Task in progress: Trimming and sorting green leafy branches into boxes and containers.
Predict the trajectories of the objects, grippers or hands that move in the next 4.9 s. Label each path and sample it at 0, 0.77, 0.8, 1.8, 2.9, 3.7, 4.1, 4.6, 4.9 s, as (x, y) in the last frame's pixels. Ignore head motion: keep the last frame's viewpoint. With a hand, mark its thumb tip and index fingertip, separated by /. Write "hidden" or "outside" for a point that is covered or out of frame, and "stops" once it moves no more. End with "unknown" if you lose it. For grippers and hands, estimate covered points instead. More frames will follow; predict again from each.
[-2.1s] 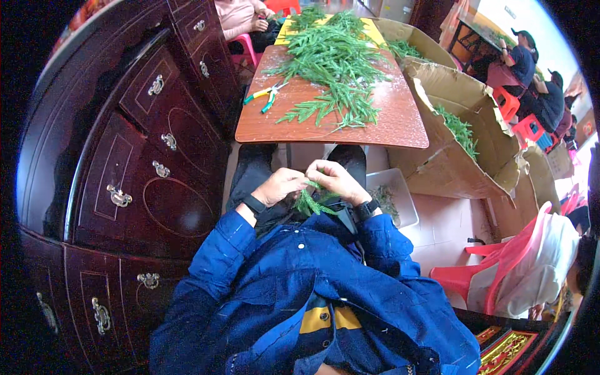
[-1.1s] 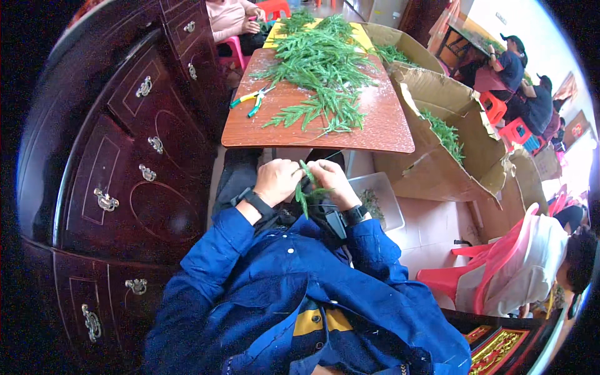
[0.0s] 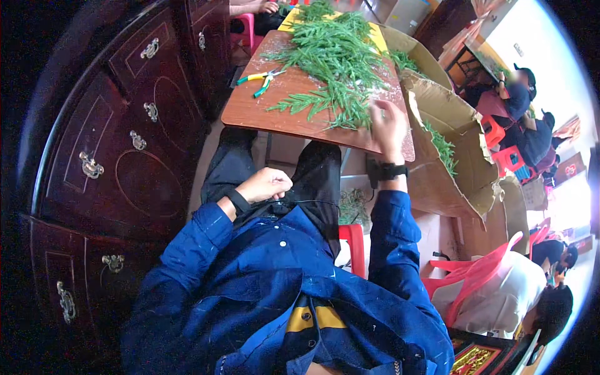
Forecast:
green leafy sprig: hidden hidden hidden hidden (342, 76) (403, 64) (344, 122) (304, 153) (295, 171)
left hand: (290, 186)/(290, 189) (290, 185)/(292, 188) (290, 185)/(291, 188) (287, 189)/(288, 192) (287, 189)/(289, 193) (289, 182)/(293, 184) (287, 125)/(296, 122) (275, 132)/(281, 129) (281, 135)/(287, 137)
right hand: (377, 106)/(382, 104) (387, 63)/(381, 63) (393, 65)/(385, 65) (383, 202)/(389, 200) (344, 72)/(343, 69) (443, 65)/(439, 60) (388, 109)/(385, 103) (347, 132)/(340, 132) (323, 141)/(313, 148)

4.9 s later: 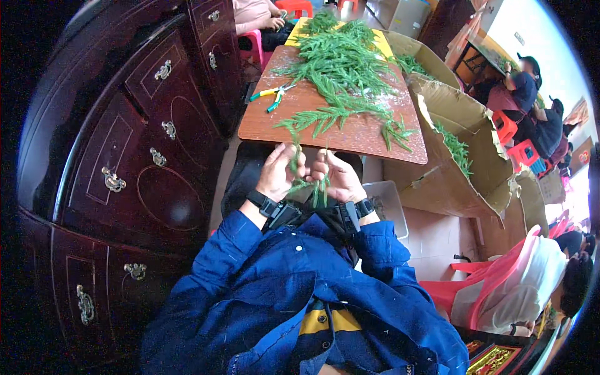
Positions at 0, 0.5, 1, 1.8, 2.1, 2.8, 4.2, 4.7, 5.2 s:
green leafy sprig: (308, 180) (310, 180) (307, 178) (308, 180) (309, 182) (300, 179) (299, 190) (299, 181) (299, 180)
left hand: (292, 147)/(299, 149) (310, 160)/(311, 162) (305, 160)/(304, 162) (303, 159)/(306, 162) (305, 163)/(306, 163) (297, 162)/(297, 163) (300, 164)/(300, 168) (297, 161)/(297, 163) (295, 160)/(296, 164)
right hand: (333, 150)/(324, 157) (322, 159)/(311, 161) (313, 163)/(309, 164) (318, 154)/(318, 160) (316, 154)/(317, 161) (309, 168)/(307, 160) (309, 169)/(307, 167) (309, 165)/(308, 163) (311, 171)/(309, 160)

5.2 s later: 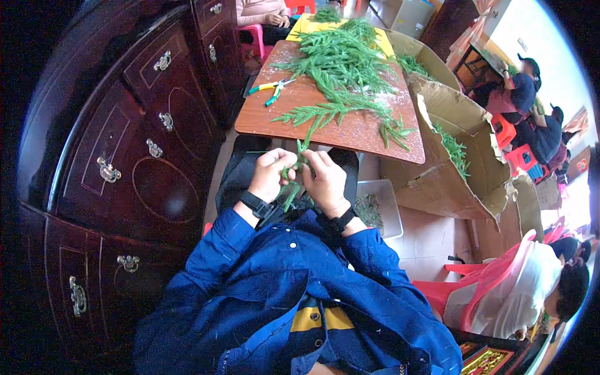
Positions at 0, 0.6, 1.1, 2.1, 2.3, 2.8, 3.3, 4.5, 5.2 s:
green leafy sprig: (295, 175) (292, 191) (289, 188) (304, 182) (303, 179) (302, 186) (291, 171) (290, 183) (321, 164)
left hand: (292, 155)/(293, 159) (294, 163)/(293, 167) (289, 160)/(290, 165) (299, 163)/(298, 167) (296, 160)/(296, 164) (303, 166)/(302, 170) (284, 152)/(285, 155) (290, 159)/(289, 162) (290, 151)/(294, 149)
right hand: (307, 166)/(306, 155) (304, 176)/(301, 171) (297, 178)/(295, 172) (307, 161)/(300, 163) (307, 158)/(303, 155) (308, 165)/(303, 157) (304, 164)/(315, 149) (300, 172)/(301, 160) (328, 153)/(330, 147)

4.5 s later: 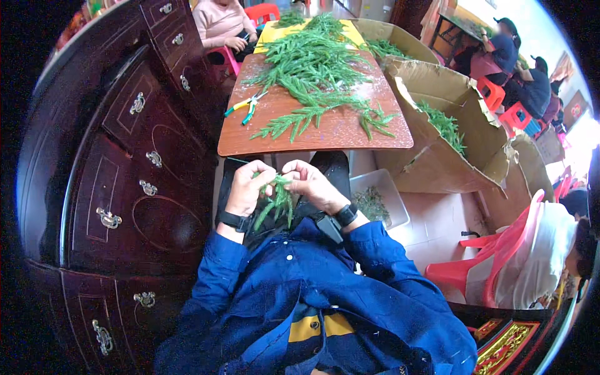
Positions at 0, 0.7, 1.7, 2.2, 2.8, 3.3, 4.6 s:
green leafy sprig: (277, 197) (303, 172) (359, 115) stops
long green fern-like sprig: (291, 123) (291, 123) (295, 121) (307, 83) (304, 130) (286, 136) (258, 155)
left hand: (274, 173)/(273, 175) (271, 165)/(277, 162) (283, 181)/(288, 179) (285, 181)/(291, 180) (284, 180)/(289, 179) (274, 174)/(280, 175) (245, 167)/(252, 167)
right hand: (285, 183)/(284, 171) (310, 159)/(311, 152) (323, 116)/(325, 111) (329, 87)/(329, 84) (314, 93)/(313, 91) (304, 99)/(299, 97) (293, 135)/(296, 129)

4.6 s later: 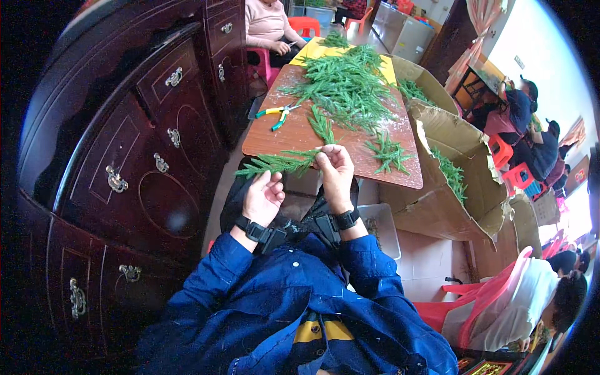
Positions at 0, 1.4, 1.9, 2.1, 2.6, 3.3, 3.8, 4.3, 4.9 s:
long green fern-like sprig: (281, 163) (292, 184) (288, 187) (287, 186) (286, 190) (279, 185) (285, 198) (283, 201) (290, 193)
left hand: (267, 171)/(273, 174) (286, 173)/(288, 174) (281, 171)/(284, 171) (280, 171)/(282, 168) (282, 175)/(282, 172) (278, 170)/(274, 173) (286, 180)/(281, 181) (282, 178)/(280, 179) (287, 176)/(286, 177)
right hand: (321, 154)/(325, 148) (299, 175)/(292, 182) (294, 180)/(291, 189) (294, 181)/(291, 190) (293, 182)/(291, 192) (293, 180)/(288, 169) (299, 182)/(294, 175) (293, 190)/(291, 185) (295, 174)/(293, 175)

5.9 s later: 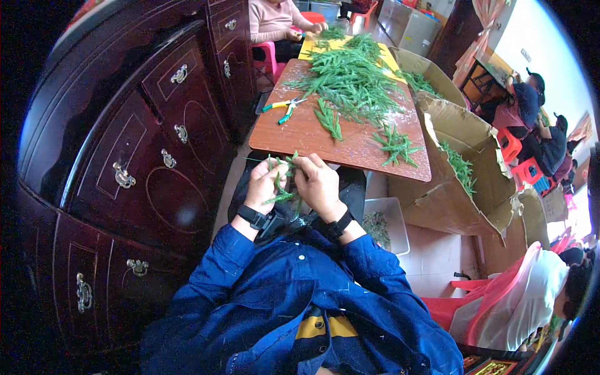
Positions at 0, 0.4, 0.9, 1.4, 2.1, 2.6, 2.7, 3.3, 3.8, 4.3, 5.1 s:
left hand: (283, 165)/(281, 165) (285, 169)/(284, 169) (285, 165)/(286, 166) (290, 168)/(291, 170) (280, 161)/(279, 165) (284, 166)/(284, 167) (284, 167)/(284, 168) (285, 167)/(285, 170) (280, 162)/(279, 167) (286, 163)/(287, 165) (292, 169)/(293, 170)
right hand: (300, 172)/(298, 161) (299, 182)/(295, 177) (293, 178)/(293, 173) (301, 167)/(299, 167) (296, 170)/(298, 162) (298, 174)/(299, 167) (297, 177)/(297, 170) (292, 186)/(289, 182) (294, 173)/(295, 165) (301, 164)/(301, 161) (302, 169)/(298, 171)

